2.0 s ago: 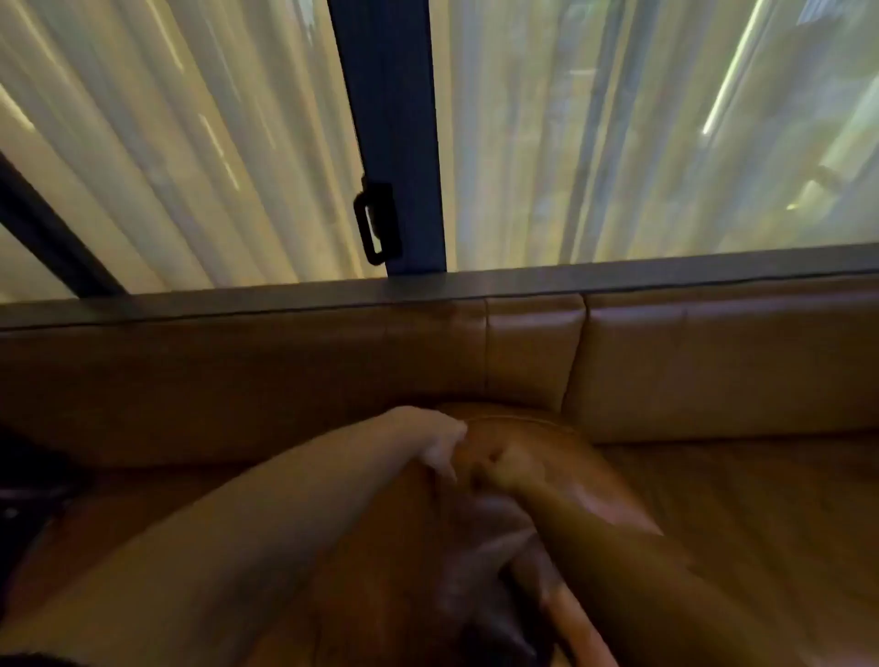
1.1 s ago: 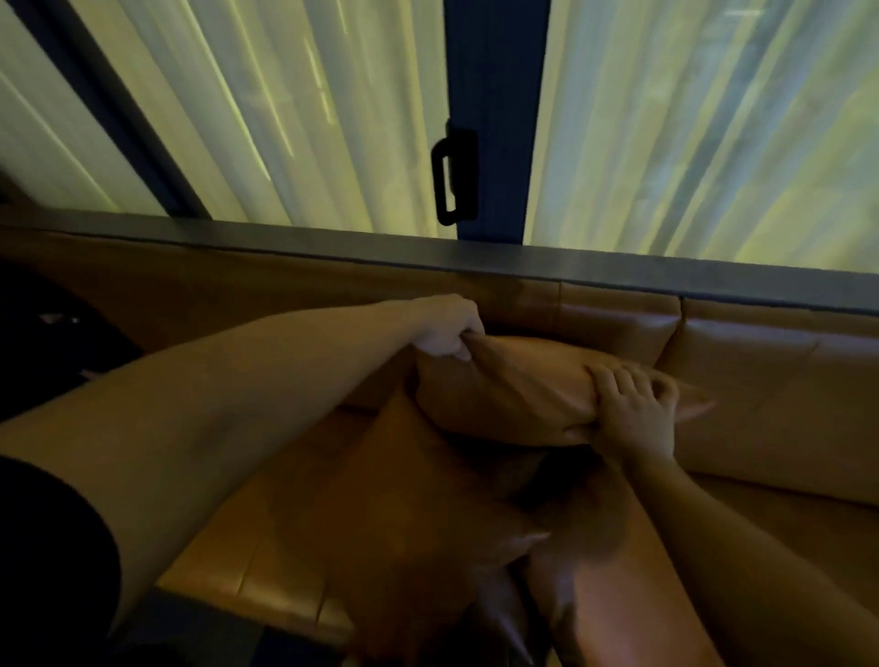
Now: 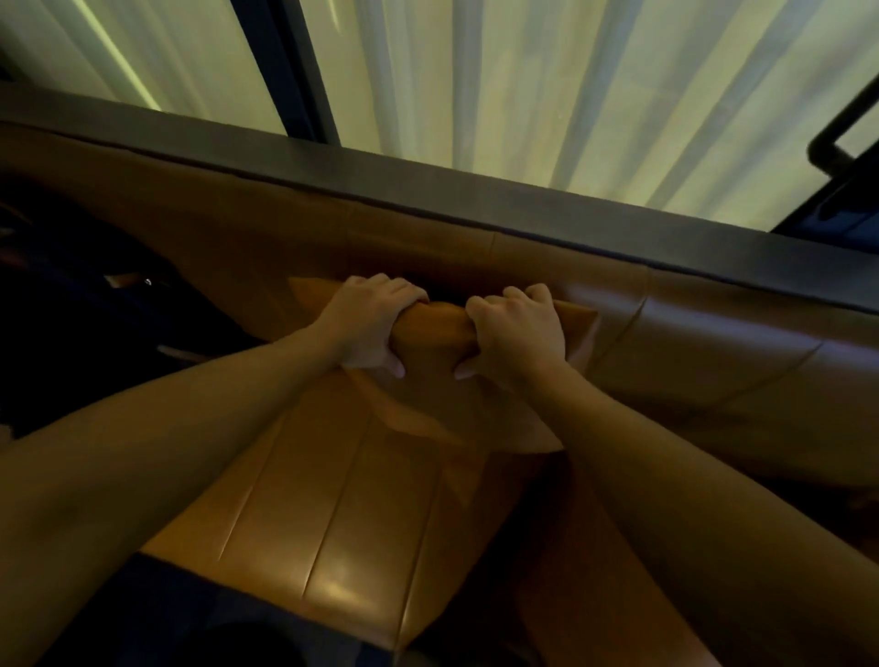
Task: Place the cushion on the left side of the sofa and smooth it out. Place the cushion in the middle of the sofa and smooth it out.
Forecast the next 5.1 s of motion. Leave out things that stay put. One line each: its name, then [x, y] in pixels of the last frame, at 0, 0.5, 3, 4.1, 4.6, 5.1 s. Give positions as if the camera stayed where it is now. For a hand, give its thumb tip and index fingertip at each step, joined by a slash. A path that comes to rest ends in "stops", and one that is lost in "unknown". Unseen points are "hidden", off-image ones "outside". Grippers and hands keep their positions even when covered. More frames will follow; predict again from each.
brown leather cushion: [446, 369] [448, 388] [483, 405] [468, 398] stops
brown leather cushion: [618, 584] [618, 584] [618, 584] [648, 602] [667, 605] [686, 608]
left hand: [407, 383]/[423, 300] [412, 380]/[434, 316] [470, 388]/[456, 335] [702, 581]/[709, 484] unknown
right hand: [451, 369]/[469, 326] [464, 384]/[478, 344] [493, 423]/[492, 367] [671, 492]/[682, 500] [740, 539]/[803, 512] [834, 565]/[873, 561]

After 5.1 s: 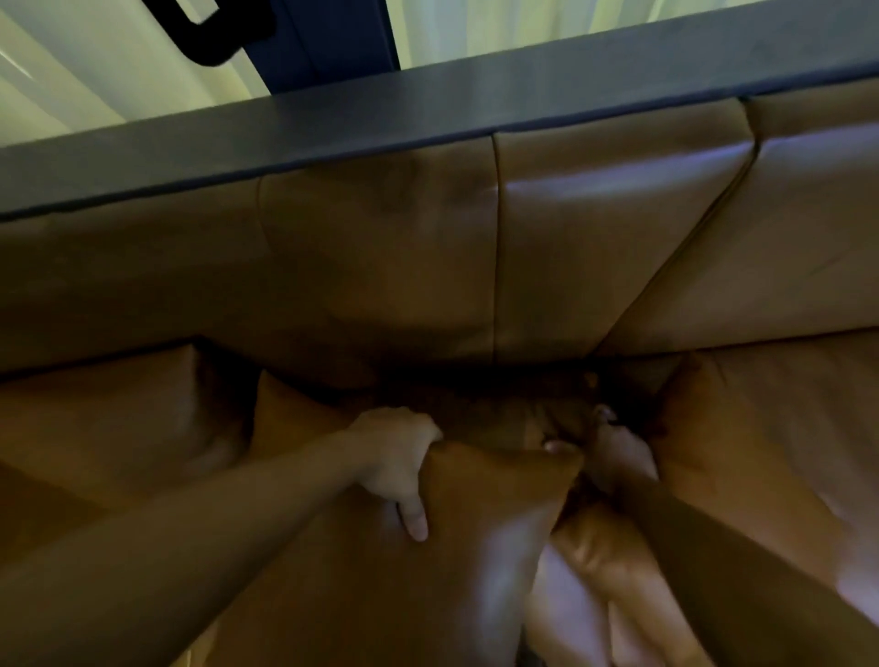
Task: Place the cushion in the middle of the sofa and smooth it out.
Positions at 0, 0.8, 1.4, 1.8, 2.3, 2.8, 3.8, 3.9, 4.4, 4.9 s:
brown leather cushion: [405, 553] [427, 426] [353, 406] [356, 403] [378, 404] [372, 395] [373, 408] [374, 405] [375, 404] [388, 407]
brown leather cushion: [584, 529] [584, 529] [584, 529] [584, 529] [584, 529] [596, 498] [653, 465] stops
left hand: [427, 512]/[430, 458] [386, 437]/[366, 372] [240, 398]/[144, 274] [272, 429]/[269, 353] [333, 475]/[333, 345] [406, 437]/[379, 316] [306, 444]/[279, 332] [292, 436]/[280, 337] [355, 420]/[340, 354] [356, 383]/[317, 322]
right hand: [550, 441]/[605, 415] [511, 282]/[428, 351] [314, 412]/[313, 345] [321, 415]/[333, 340] [396, 434]/[413, 322] [474, 532]/[470, 497] [399, 405]/[476, 324] [403, 392]/[468, 306] [345, 406]/[353, 340] [406, 395]/[443, 324]

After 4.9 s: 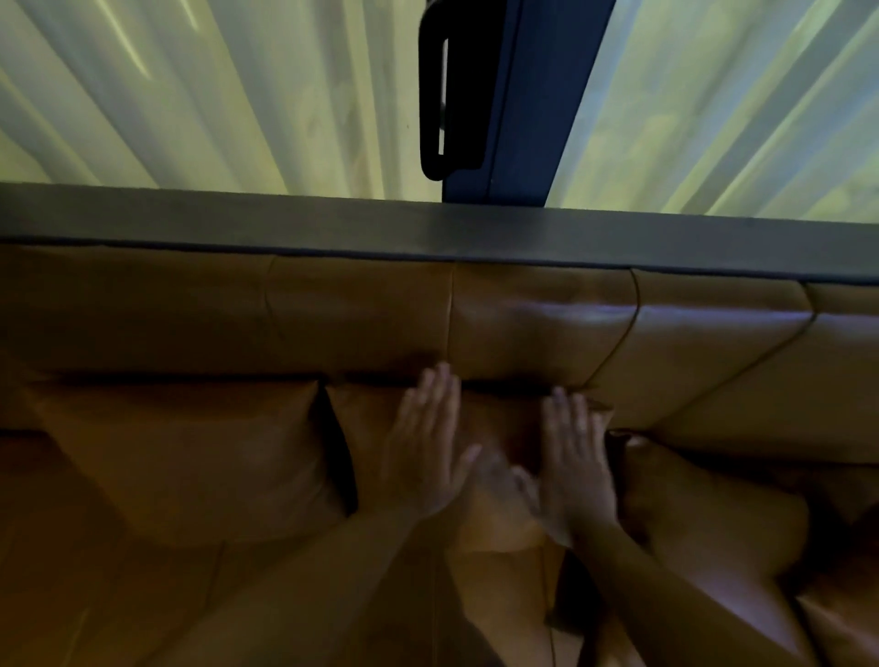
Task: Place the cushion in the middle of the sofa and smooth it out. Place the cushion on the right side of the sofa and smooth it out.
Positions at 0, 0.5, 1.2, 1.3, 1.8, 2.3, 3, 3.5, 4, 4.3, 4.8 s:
brown leather cushion: [474, 465] [456, 464] [440, 458] stops
brown leather cushion: [707, 550] [707, 550] [707, 550] [707, 550] [736, 583] [759, 614] [729, 485] [716, 476] [709, 475] [708, 478] [691, 452]
left hand: [473, 438]/[447, 379] [370, 435]/[370, 370] [473, 455]/[452, 405] [585, 482]/[576, 432] [768, 529]/[722, 470] [776, 587]/[759, 562] [740, 461]/[691, 401] [743, 472]/[716, 408] [769, 494]/[744, 432] [696, 436]/[642, 392] [816, 469]/[797, 408]
right hand: [513, 455]/[550, 399] [554, 432]/[611, 389] [651, 455]/[689, 423] [680, 498]/[692, 450] [785, 619]/[788, 535] [797, 562]/[740, 460] [790, 489]/[752, 402] [782, 468]/[772, 412] [730, 478]/[744, 419] [856, 453]/outside [856, 466]/outside

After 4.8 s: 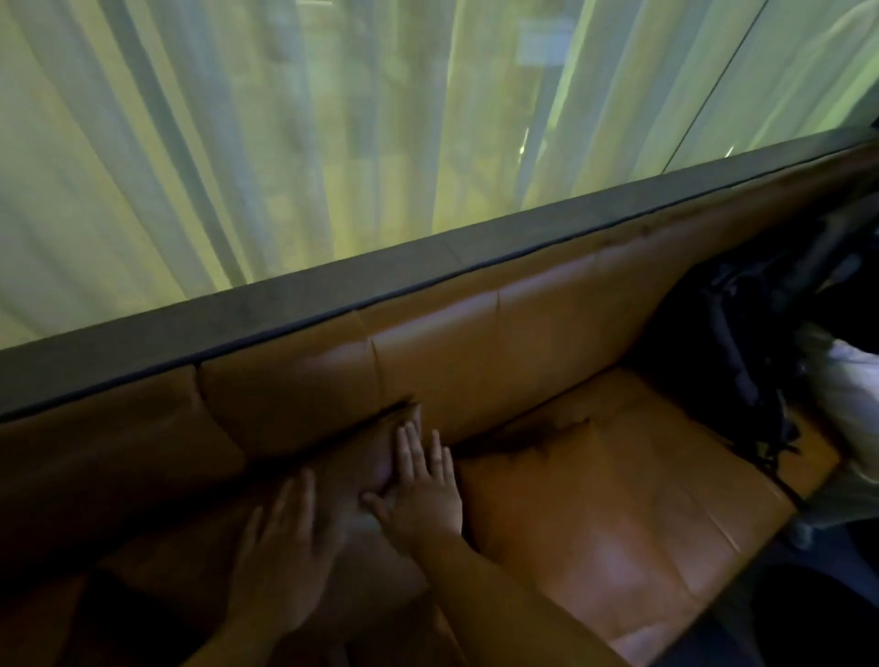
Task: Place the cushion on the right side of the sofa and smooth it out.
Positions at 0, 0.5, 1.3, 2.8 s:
brown leather cushion: [563, 529] [563, 529] [531, 476] [512, 447]
left hand: [330, 514]/[298, 463] [582, 493]/[568, 452] [528, 452]/[505, 388] [504, 443]/[489, 392]
right hand: [370, 487]/[406, 432] [538, 479]/[546, 434] [571, 447]/[539, 407] [532, 413]/[537, 363]

